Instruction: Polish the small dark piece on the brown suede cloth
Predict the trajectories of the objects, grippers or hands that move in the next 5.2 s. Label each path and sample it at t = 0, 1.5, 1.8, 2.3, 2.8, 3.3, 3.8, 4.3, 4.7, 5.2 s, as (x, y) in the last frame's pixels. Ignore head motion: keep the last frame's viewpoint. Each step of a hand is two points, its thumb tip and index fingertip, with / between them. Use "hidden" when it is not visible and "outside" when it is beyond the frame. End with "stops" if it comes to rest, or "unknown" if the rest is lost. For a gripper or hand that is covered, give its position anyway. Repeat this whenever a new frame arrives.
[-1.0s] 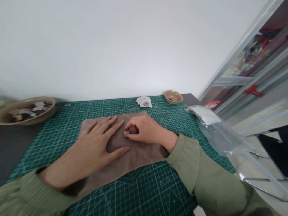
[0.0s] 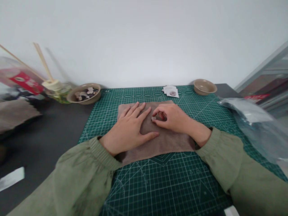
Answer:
small dark piece with pale face: (153, 119) (155, 118) (153, 120) (154, 119) (156, 119) (155, 123) (153, 124) (152, 122) (155, 125) (150, 125)
right hand: (155, 121)/(155, 117) (156, 121)/(155, 118) (155, 122)/(154, 118) (155, 121)/(155, 118) (155, 122)/(155, 120) (154, 125)/(155, 123) stops

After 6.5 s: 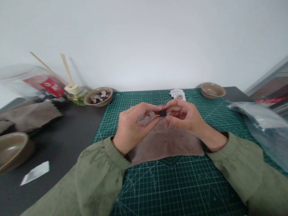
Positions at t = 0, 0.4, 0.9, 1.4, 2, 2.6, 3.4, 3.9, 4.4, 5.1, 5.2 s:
small dark piece with pale face: (163, 113) (161, 112) (162, 111) (162, 111) (162, 111) (159, 122) (162, 123) (159, 126) (162, 118) (163, 111) (163, 112)
left hand: (162, 117)/(161, 111) (160, 116)/(159, 111) (160, 115)/(160, 110) (160, 115)/(160, 110) (159, 115)/(160, 110) (155, 125)/(161, 122) (154, 120)/(159, 113) (154, 121)/(159, 113) (158, 123)/(163, 112) (161, 116)/(163, 110) (160, 116)/(163, 109)
right hand: (165, 120)/(164, 110) (165, 119)/(162, 109) (166, 117)/(163, 107) (167, 115)/(165, 110) (169, 114)/(165, 109) (171, 114)/(164, 112) (162, 125)/(163, 121) (161, 127)/(162, 124) (163, 122)/(163, 118) (165, 117)/(164, 109) (166, 117)/(165, 110)

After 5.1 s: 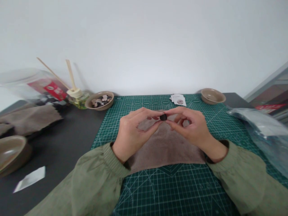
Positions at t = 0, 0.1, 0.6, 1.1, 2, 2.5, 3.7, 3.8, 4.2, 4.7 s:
small dark piece with pale face: (163, 117) (163, 117) (165, 118) (165, 118) (165, 119) (161, 121) (163, 129) (160, 128) (161, 132) (167, 121)
left hand: (161, 122)/(164, 116) (161, 122)/(163, 115) (161, 125)/(162, 116) (161, 124)/(164, 117) (161, 124)/(164, 117) (157, 127)/(162, 121) (162, 138)/(160, 120) (161, 138)/(160, 120) (162, 137)/(161, 119) (164, 136)/(160, 117)
right hand: (166, 123)/(165, 115) (166, 123)/(165, 116) (168, 123)/(166, 115) (168, 124)/(167, 116) (169, 124)/(168, 117) (173, 117)/(166, 110) (162, 131)/(162, 127) (162, 130)/(162, 127) (162, 132)/(162, 129) (167, 127)/(168, 121)

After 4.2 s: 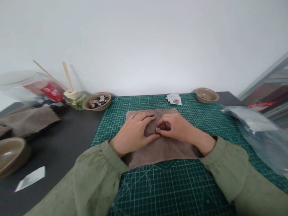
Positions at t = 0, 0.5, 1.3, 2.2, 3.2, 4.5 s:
small dark piece with pale face: (158, 130) (162, 120) (156, 131) (158, 132) stops
left hand: (158, 136)/(158, 118) (160, 134)/(156, 116) (155, 134)/(158, 130) stops
right hand: (159, 131)/(159, 128) (163, 125)/(164, 120) (161, 136)/(157, 128) (163, 137)/(160, 127) stops

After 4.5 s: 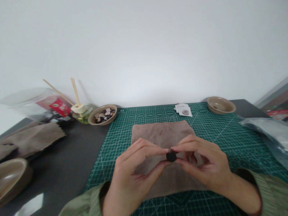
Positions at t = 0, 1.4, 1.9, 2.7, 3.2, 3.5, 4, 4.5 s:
small dark piece with pale face: (171, 156) (166, 154) (164, 150) (168, 150) stops
left hand: (167, 162)/(170, 154) (163, 157)/(174, 150) (160, 155)/(165, 145) (164, 156)/(169, 149) (163, 154)/(167, 147) (163, 155)/(166, 148) (165, 156)/(170, 150) (165, 156)/(167, 148)
right hand: (177, 162)/(173, 152) (173, 157)/(170, 151) (169, 154)/(167, 148) (171, 150)/(169, 144) (170, 155)/(166, 145) (172, 152)/(170, 144) (169, 156)/(167, 150) (173, 157)/(168, 145)

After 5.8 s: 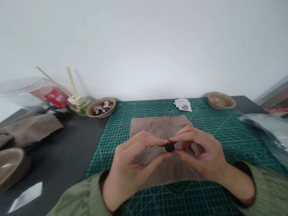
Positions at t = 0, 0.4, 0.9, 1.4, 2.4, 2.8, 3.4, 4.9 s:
small dark piece with pale face: (170, 147) (170, 147) (170, 146) (169, 147) (170, 150) (171, 151) (170, 151) (162, 144)
left hand: (167, 155)/(169, 147) (167, 154)/(169, 147) (165, 154)/(170, 147) (165, 152)/(168, 147) (165, 156)/(173, 147) (167, 158)/(173, 148) (165, 156)/(169, 148) (160, 150)/(165, 142)
right hand: (174, 153)/(171, 143) (173, 154)/(171, 144) (174, 154)/(172, 143) (173, 154)/(171, 144) (180, 153)/(172, 146) (174, 159)/(174, 147) (174, 159)/(174, 145) (176, 136)/(170, 134)

